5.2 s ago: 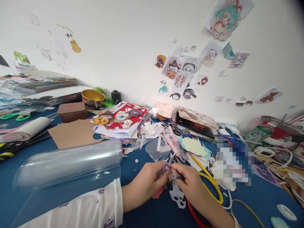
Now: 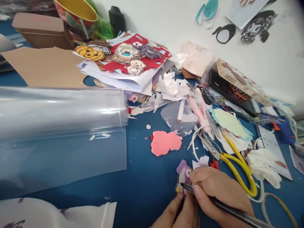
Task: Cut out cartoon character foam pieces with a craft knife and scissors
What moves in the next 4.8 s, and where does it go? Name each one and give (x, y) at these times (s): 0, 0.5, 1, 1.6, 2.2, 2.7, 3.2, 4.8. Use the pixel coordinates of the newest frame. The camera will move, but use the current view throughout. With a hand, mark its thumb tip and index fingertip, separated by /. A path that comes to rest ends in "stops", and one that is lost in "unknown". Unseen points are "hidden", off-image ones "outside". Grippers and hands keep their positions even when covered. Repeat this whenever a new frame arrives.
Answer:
small purple foam character: hidden hidden (185, 176) hidden hidden (177, 181) (177, 179) (178, 181)
black pen with clear end: (221, 205) (217, 212) (219, 211) (226, 205) (225, 192) (253, 227) (229, 218) (227, 218)
right hand: (196, 181)/(196, 199) (196, 189)/(195, 205) (195, 190)/(193, 206) (201, 183)/(201, 196) (194, 173)/(185, 171) (204, 188)/(200, 188) (187, 183)/(188, 201) (187, 183)/(189, 206)

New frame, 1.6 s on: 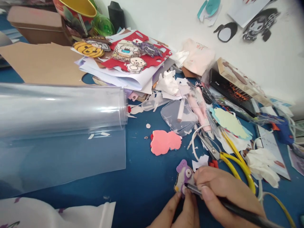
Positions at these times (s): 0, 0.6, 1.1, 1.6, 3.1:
black pen with clear end: (226, 205) (225, 192) (253, 227) (229, 218) (226, 217)
right hand: (201, 182)/(201, 196) (194, 173)/(185, 171) (204, 188)/(201, 188) (187, 182)/(188, 200) (186, 182)/(189, 205)

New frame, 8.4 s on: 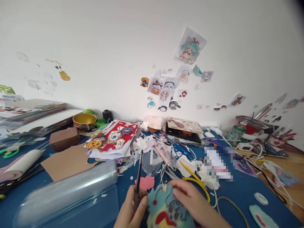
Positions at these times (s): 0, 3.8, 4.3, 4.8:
large light blue and yellow foam character: (169, 208) outside outside outside
right hand: (172, 186)/(165, 185) (162, 212)/outside (161, 214)/outside (162, 213)/outside

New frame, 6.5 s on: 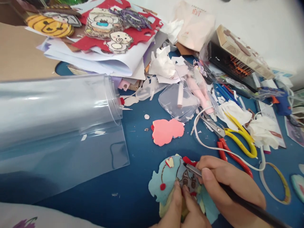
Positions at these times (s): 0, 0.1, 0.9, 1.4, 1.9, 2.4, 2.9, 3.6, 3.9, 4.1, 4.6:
black pen with clear end: (230, 193) (230, 192) (229, 191) (243, 188) (247, 184) (248, 184) (249, 186) (248, 192) stops
left hand: (188, 201)/(196, 203) (189, 200)/(196, 203) (190, 200)/(196, 204) (183, 206)/(189, 200) (186, 199)/(189, 205) (186, 201)/(190, 207) (185, 200)/(189, 207) (186, 197)/(188, 206) stops
right hand: (206, 161)/(198, 179) (205, 161)/(198, 179) (204, 162)/(197, 179) (211, 164)/(209, 187) (204, 158)/(213, 180) (204, 158)/(214, 179) (204, 157)/(213, 180) (205, 162)/(213, 185) stops

